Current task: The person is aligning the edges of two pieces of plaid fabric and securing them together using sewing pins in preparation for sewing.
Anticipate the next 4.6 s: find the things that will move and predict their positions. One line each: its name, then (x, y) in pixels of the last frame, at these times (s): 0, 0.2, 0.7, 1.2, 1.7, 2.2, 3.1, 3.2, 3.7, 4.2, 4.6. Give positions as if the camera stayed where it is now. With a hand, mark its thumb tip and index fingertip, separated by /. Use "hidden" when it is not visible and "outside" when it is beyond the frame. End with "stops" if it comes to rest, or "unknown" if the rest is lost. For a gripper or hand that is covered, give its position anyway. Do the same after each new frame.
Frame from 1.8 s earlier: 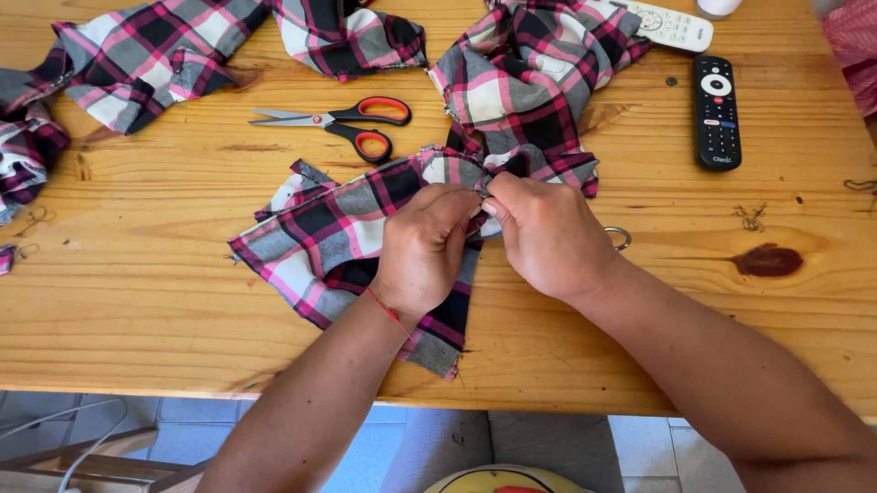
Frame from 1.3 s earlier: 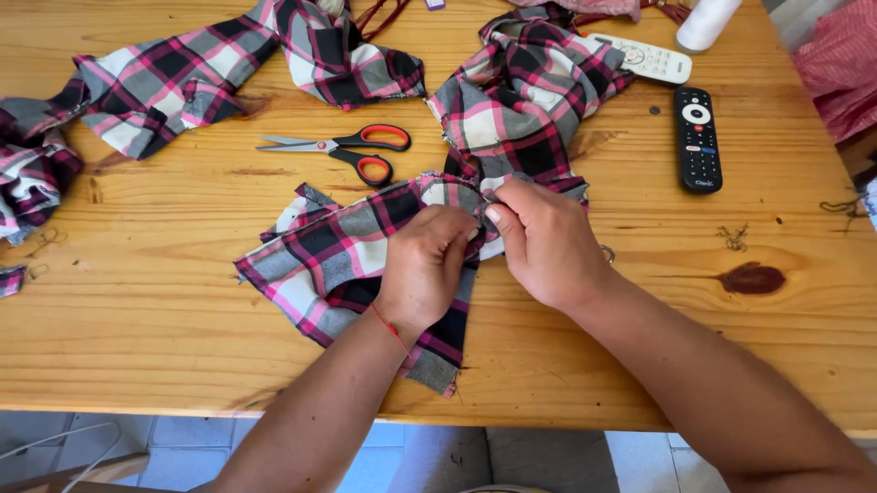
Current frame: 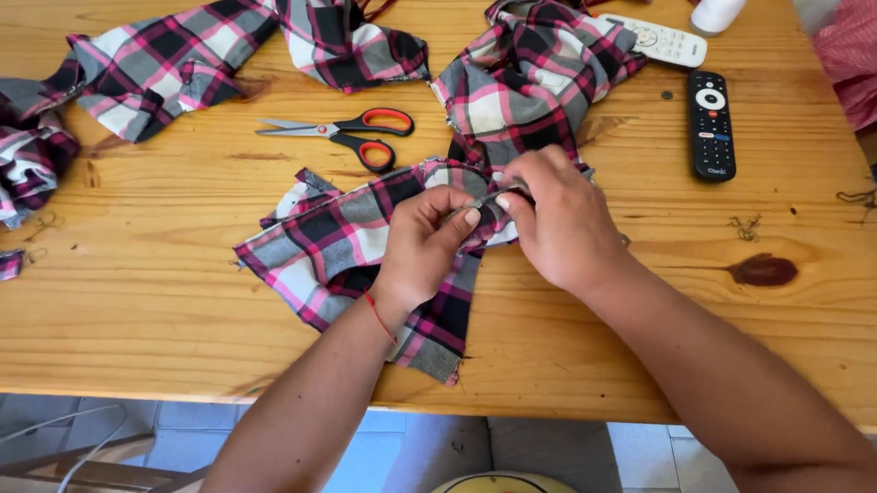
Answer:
small silver metal scissors: (623, 240) (623, 206) (611, 234) (615, 246) (613, 246) (621, 239) (615, 232) (615, 232) (618, 238) stops
right hand: (506, 198)/(510, 178) (527, 182)/(497, 144) (501, 202)/(482, 194) (499, 206)/(494, 209) (496, 205)/(491, 206) (494, 196)/(496, 175) (500, 194)/(502, 195) (500, 194)/(503, 195) (496, 202)/(483, 203) (495, 202)/(488, 211) (496, 202)/(490, 210)

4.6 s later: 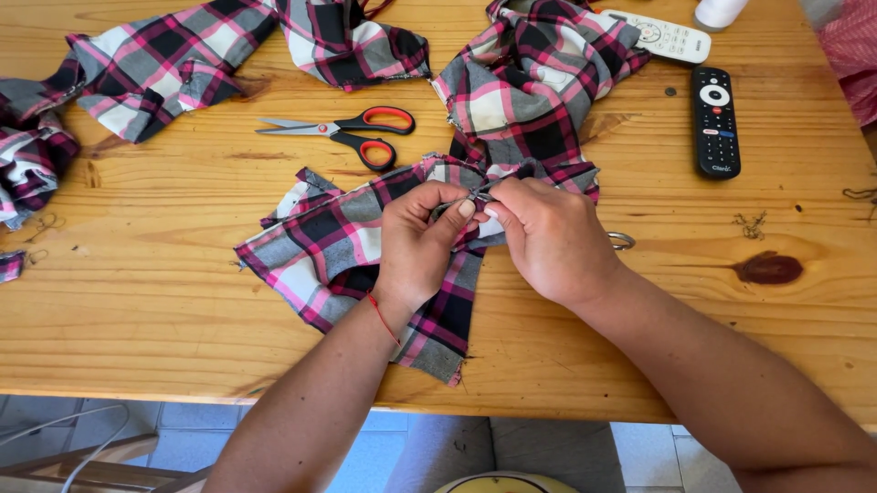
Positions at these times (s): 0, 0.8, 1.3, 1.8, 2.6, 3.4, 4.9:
left hand: (472, 200)/(478, 198) (487, 210)/(492, 212) (477, 208)/(480, 210) (477, 209)/(485, 220) (486, 213)/(490, 223) (490, 216)/(489, 223) (479, 204)/(478, 207)
right hand: (498, 200)/(493, 209) (496, 200)/(494, 213) (486, 209)/(488, 185) (493, 211)/(494, 217) (504, 195)/(501, 207) (509, 196)/(509, 208) (499, 202)/(505, 223)

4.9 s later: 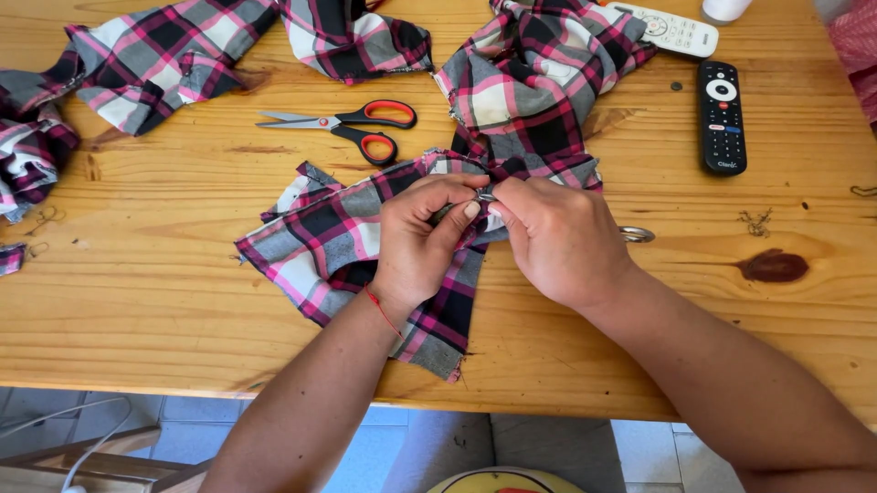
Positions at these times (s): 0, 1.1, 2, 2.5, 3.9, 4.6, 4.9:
small silver metal scissors: (632, 234) (620, 237) (626, 228) (638, 210) (619, 243) (620, 238) (634, 233)
right hand: (502, 198)/(508, 218) (502, 190)/(501, 196) (507, 184)/(510, 189) (532, 178)/(502, 149) (496, 195)/(497, 201) (497, 197)/(501, 213) (504, 182)/(507, 198)

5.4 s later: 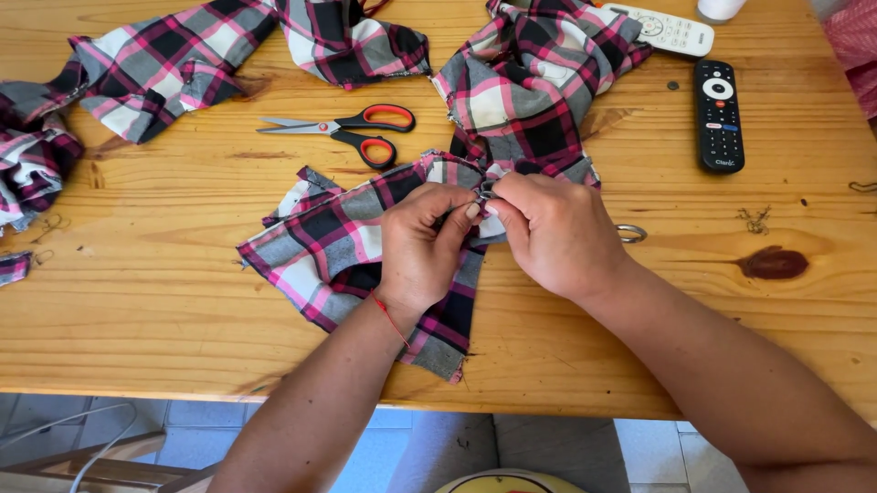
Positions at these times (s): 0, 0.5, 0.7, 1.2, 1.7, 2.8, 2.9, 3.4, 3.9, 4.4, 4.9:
small silver metal scissors: (628, 233) (623, 237) (619, 238) (620, 234) (621, 229) (619, 237) (620, 235) (624, 235) (626, 212) (620, 228) (621, 229)
left hand: (476, 202)/(481, 205) (480, 204)/(486, 206) (484, 206)/(489, 208) (476, 204)/(479, 206) (476, 204)/(488, 207) (466, 192)/(469, 191) (463, 194)/(468, 193) (485, 210)/(490, 217) (462, 190)/(465, 186) (469, 194)/(471, 191) (469, 196)/(473, 193)
right hand: (498, 195)/(506, 214) (495, 196)/(500, 215) (495, 192)/(499, 210) (491, 188)/(486, 158) (503, 185)/(505, 186) (489, 202)/(476, 202) (494, 196)/(477, 187) (508, 191)/(510, 186) (503, 192)/(483, 179) (495, 198)/(487, 202) (498, 197)/(489, 203)

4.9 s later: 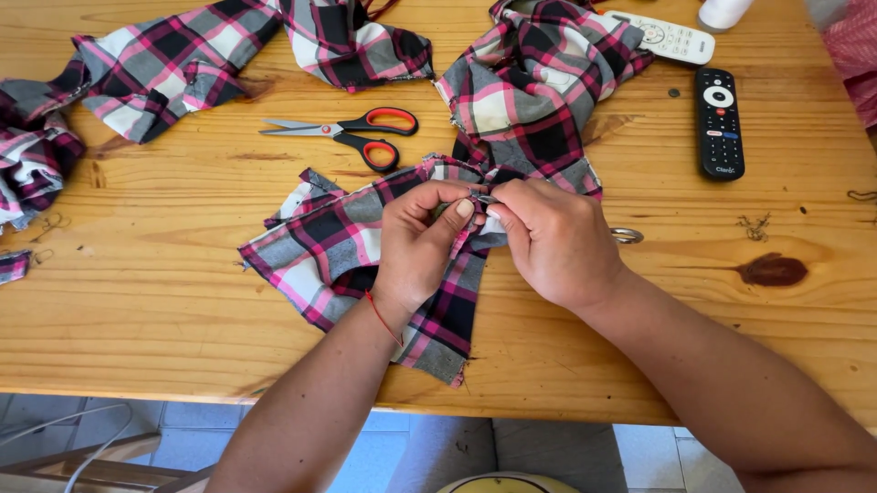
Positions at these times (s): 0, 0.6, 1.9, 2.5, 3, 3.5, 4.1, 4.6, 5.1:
left hand: (472, 200)/(476, 198) (475, 201)/(478, 198) (479, 206)/(482, 209) (477, 206)/(481, 210) (476, 207)/(482, 211) (478, 210)/(484, 214) (510, 246)/(510, 250) (483, 214)/(495, 216) (476, 217)/(489, 213)
right hand: (501, 202)/(492, 207) (501, 202)/(494, 209) (502, 196)/(505, 214) (498, 201)/(508, 221) (498, 201)/(511, 222) (497, 206)/(506, 226) (486, 220)/(481, 226) (496, 212)/(488, 201) (482, 240)/(481, 184)

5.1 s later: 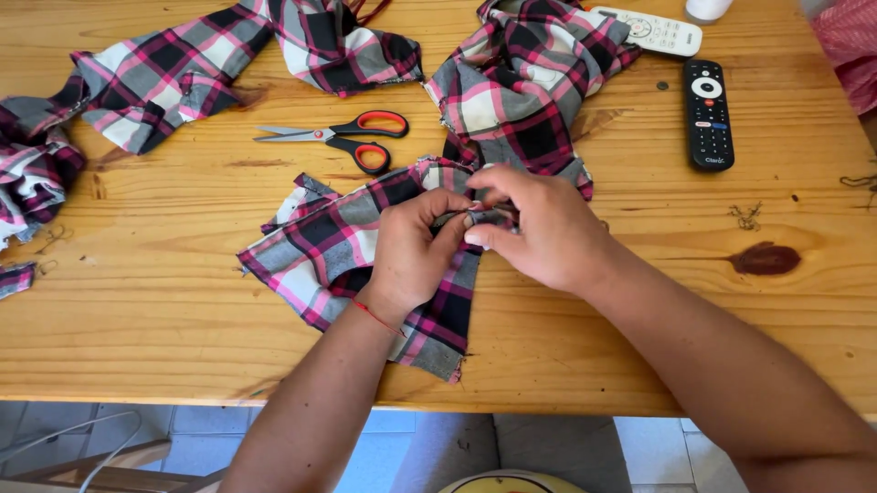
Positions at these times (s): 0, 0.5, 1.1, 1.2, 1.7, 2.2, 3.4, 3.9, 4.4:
small silver metal scissors: (604, 226) (621, 206) (616, 207) (615, 210) (625, 225) (624, 231) (621, 230) (612, 229) (603, 225)
left hand: (467, 216)/(480, 211) (476, 212)/(487, 208) (461, 209)/(472, 204) (464, 212)/(473, 207) (470, 206)/(475, 206) (458, 199)/(468, 201) (466, 206)/(476, 210) (469, 207)/(477, 203) (475, 227)/(483, 223)
right hand: (473, 238)/(470, 183) (499, 190)/(498, 198) (494, 191)/(494, 202) (495, 191)/(495, 201) (499, 211)/(506, 187) (485, 203)/(493, 221) (493, 206)/(493, 228) (487, 199)/(495, 215) (487, 224)/(461, 173)

